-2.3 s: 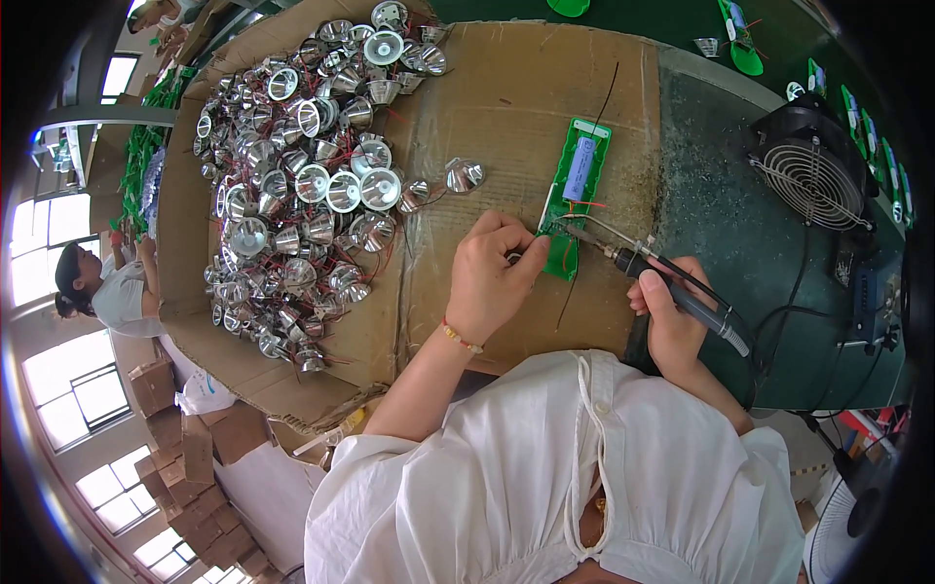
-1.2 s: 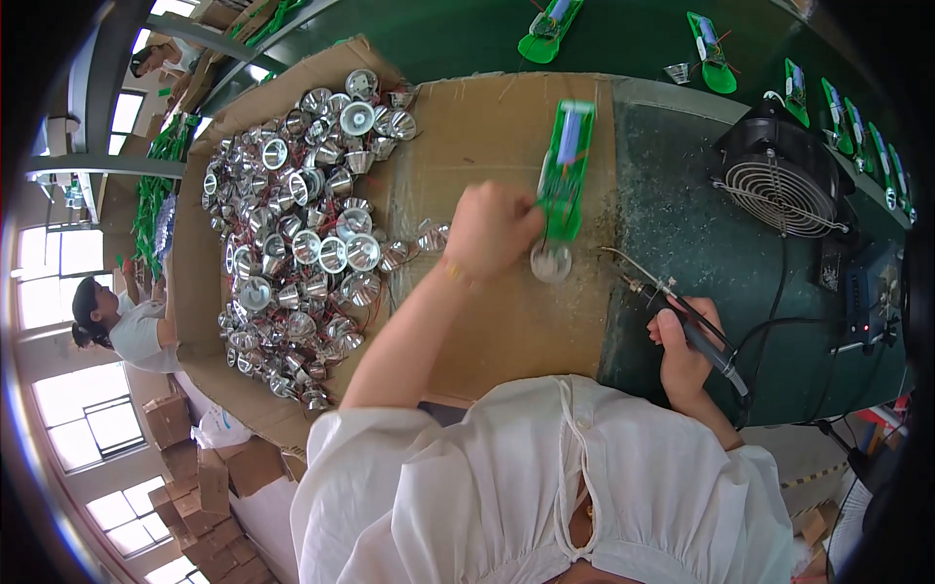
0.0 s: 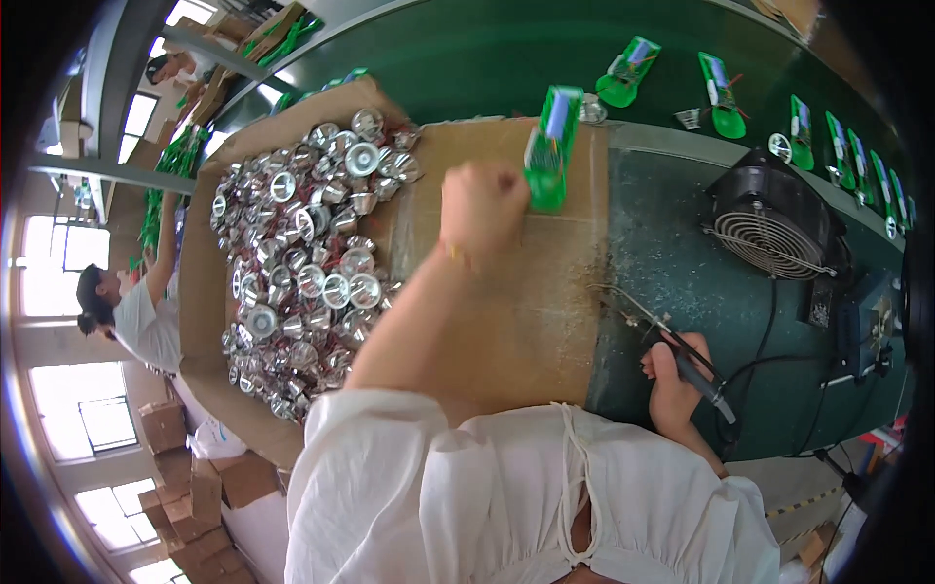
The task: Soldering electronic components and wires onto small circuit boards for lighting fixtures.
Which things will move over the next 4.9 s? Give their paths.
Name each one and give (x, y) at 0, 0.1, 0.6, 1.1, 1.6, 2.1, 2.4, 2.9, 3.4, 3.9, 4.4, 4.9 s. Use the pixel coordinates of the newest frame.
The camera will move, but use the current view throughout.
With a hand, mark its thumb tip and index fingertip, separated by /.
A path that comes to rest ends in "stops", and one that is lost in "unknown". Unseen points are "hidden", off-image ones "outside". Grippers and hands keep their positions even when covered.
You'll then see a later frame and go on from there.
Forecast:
green lamp housing with battery: (552, 149) (522, 242) (518, 292) (518, 292) (518, 292) (518, 292) (518, 292) (518, 292) (518, 292) (518, 292) (518, 292) (536, 283)
silver reflector cup with wires: (424, 281) (424, 281) (462, 331) (492, 370) (504, 377) (500, 377) (500, 378) (498, 376) (504, 378) stops
soldering iron with solder feeder: (681, 358) (673, 350) (662, 359) (628, 376) (622, 370) (635, 368) (635, 370) (630, 368) (625, 367) (619, 359) (621, 359) (694, 379)
left hand: (520, 179)/(519, 182) (503, 282)/(497, 287) (460, 292)/(451, 300) (496, 329)/(496, 323) (512, 334)/(504, 335) (513, 331)/(502, 334) (512, 332)/(502, 336) (505, 335)/(498, 337) (511, 324)/(505, 327) stops
right hand: (652, 342)/(659, 336) (657, 338)/(661, 331) (649, 349)/(655, 339) (608, 370)/(620, 359) (601, 362)/(614, 353) (617, 358)/(626, 348) (615, 360)/(625, 349) unknown

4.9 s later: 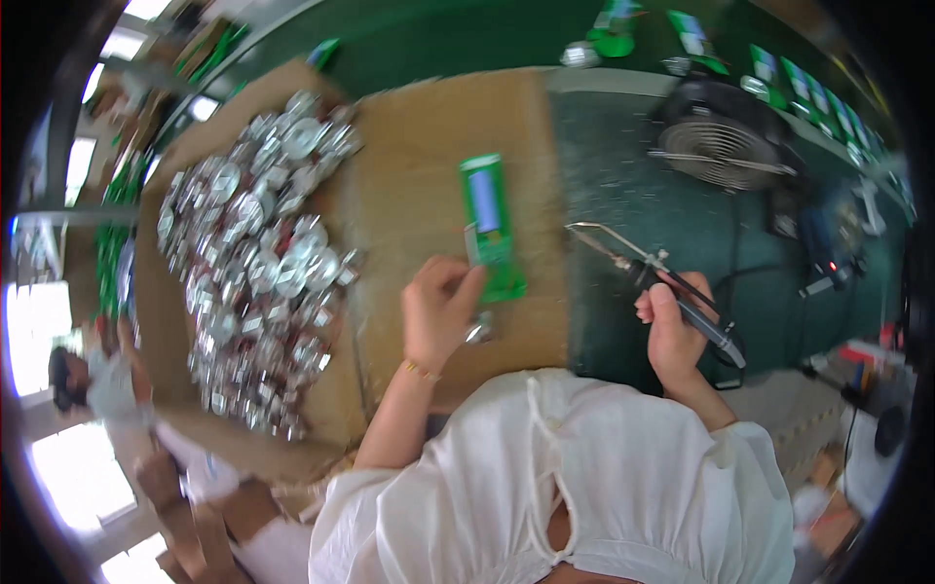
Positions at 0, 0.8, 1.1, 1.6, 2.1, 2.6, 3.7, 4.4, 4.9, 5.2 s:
green lamp housing with battery: (491, 226) (473, 97) (446, 72) stops
silver reflector cup with wires: (478, 328) (478, 185) (438, 113) (446, 101) stops
soldering iron with solder feeder: (669, 293) (822, 209) (804, 202) hidden hidden hidden hidden hidden hidden hidden
pile of silver reflector cups: (256, 263) (256, 263) (256, 263) (256, 263) (256, 263) (281, 244) (288, 293) (312, 290) (288, 305) (243, 330)
left hand: (471, 274)/(467, 281) (467, 136)/(457, 149) (442, 116)/(427, 97) (188, 361)/(168, 347) (159, 301)/(151, 308) (175, 253)/(172, 259) (193, 336)/(186, 327) (229, 343)/(233, 340) (213, 352)/(209, 346) (190, 464)/(172, 457)
right hand: (656, 281)/(660, 274) (802, 187)/(805, 184) (794, 206)/(792, 195) (574, 299)/(561, 262) (238, 155)/(230, 129) (146, 211)/(155, 198) (191, 262)/(204, 258) (217, 285)/(221, 281) (182, 279)/(178, 269) (192, 236)/(174, 219)

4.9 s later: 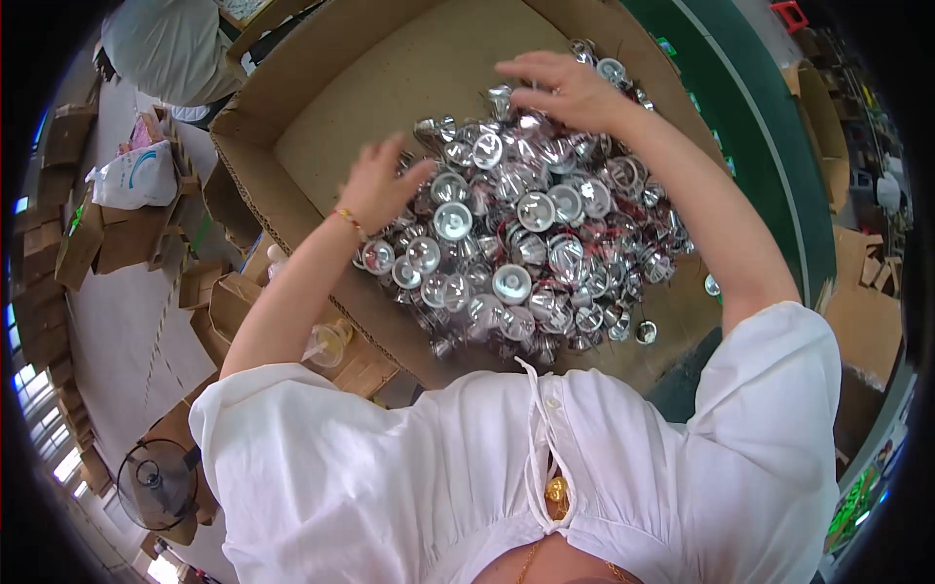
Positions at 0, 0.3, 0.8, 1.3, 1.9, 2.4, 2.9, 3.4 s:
pile of silver reflector cups: (526, 219) (549, 252) (549, 252) (549, 252) hidden hidden hidden hidden
empty open cardboard box: hidden hidden (294, 503) (294, 503) (294, 503) (294, 503) (289, 504) (334, 516)
left hand: (426, 165)/(400, 133) (294, 273)/(261, 237) (437, 487)/(427, 476) (395, 465)/(391, 456) (480, 503)/(472, 497) (403, 502)/(405, 498) (304, 513)/(324, 494) (367, 526)/(371, 521)
right hand: (519, 98)/(505, 67) (658, 209)/(664, 167) (584, 402)/(577, 387) (441, 423)/(441, 418) (350, 470)/(350, 466) (316, 467)/(315, 463) (305, 462)/(305, 458) (274, 478)/(275, 473)

